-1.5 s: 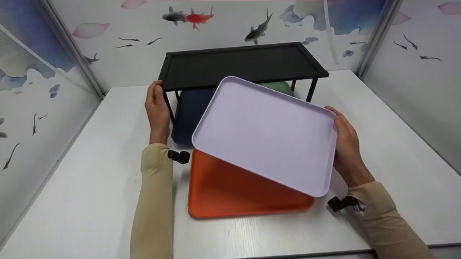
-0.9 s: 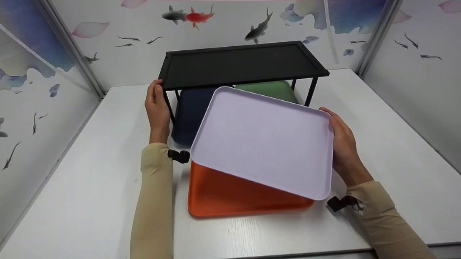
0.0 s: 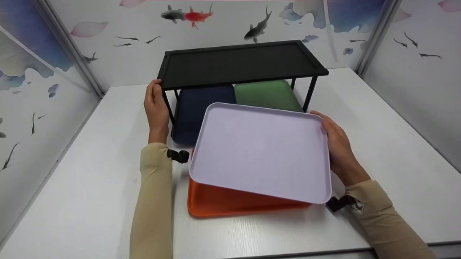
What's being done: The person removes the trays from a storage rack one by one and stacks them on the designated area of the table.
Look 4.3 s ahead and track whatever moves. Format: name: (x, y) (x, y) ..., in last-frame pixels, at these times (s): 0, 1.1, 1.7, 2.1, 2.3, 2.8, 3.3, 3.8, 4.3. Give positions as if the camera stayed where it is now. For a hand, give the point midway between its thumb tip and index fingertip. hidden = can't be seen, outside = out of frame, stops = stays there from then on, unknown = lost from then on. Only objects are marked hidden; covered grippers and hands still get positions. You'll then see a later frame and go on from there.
lavender tray: (261, 150) (260, 161) (260, 168) (260, 170) (259, 170) (258, 169) (256, 169) (253, 170) (250, 171)
right hand: (319, 116) (310, 122) (305, 124) (304, 126) (302, 127) (303, 131) (302, 135) (300, 136) (298, 140)

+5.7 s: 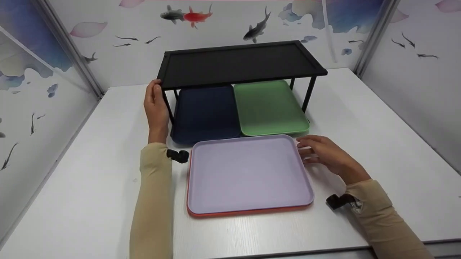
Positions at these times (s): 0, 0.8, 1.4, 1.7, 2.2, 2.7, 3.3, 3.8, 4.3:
light green tray: (269, 106) (269, 106) (269, 106) (268, 105) (266, 98) (268, 98) (274, 97) (280, 100) (285, 104)
right hand: (300, 142) (317, 113) (309, 115) (308, 115) (302, 109) (305, 108) (318, 106) (329, 108) (338, 111)

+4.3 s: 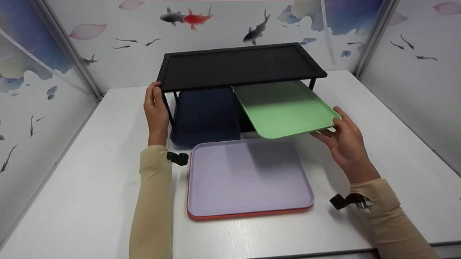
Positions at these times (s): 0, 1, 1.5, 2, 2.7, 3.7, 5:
light green tray: (285, 106) (283, 113) (281, 117) (279, 119) (276, 122) (273, 130) (269, 146)
right hand: (338, 113) (339, 115) (340, 115) (339, 116) (336, 117) (334, 117) (327, 119)

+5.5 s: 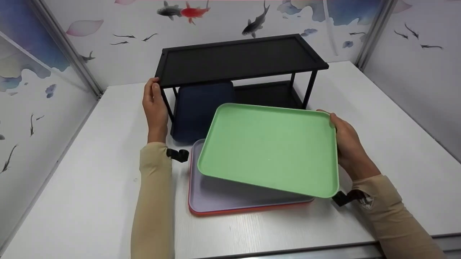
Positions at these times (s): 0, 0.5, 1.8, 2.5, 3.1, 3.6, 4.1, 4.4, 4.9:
light green tray: (270, 148) (269, 157) (264, 164) (257, 165) (253, 166) (252, 167) stops
right hand: (325, 113) (320, 117) (309, 126) (304, 128) (300, 135) (301, 139) (301, 143) (301, 142) (285, 114)

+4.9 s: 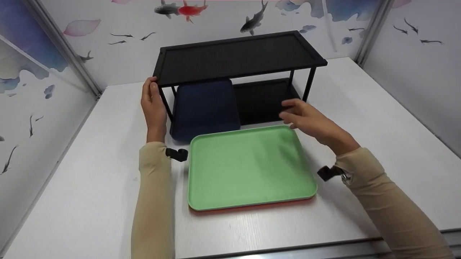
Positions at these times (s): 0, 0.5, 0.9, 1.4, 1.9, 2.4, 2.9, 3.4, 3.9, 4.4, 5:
navy blue tray: (205, 109) (205, 109) (205, 109) (205, 109) (210, 105) (216, 98) (217, 98) (222, 96) (233, 100) (246, 105) (264, 111)
right hand: (283, 111) (244, 111) (239, 124) (243, 127) (252, 105) (257, 100) (260, 102) (267, 98) (284, 96) (301, 100) (321, 106)

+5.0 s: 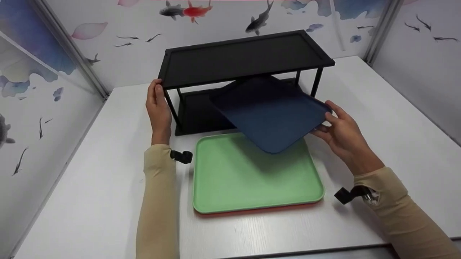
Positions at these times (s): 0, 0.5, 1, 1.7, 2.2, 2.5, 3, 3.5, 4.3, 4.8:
navy blue tray: (270, 112) (283, 115) (283, 120) (279, 125) (279, 127) (277, 130) (276, 134) (275, 136) (274, 143) (272, 145)
right hand: (329, 107) (343, 110) (343, 111) (341, 113) (340, 113) (339, 113) (338, 114) (339, 113) (336, 115) (334, 115)

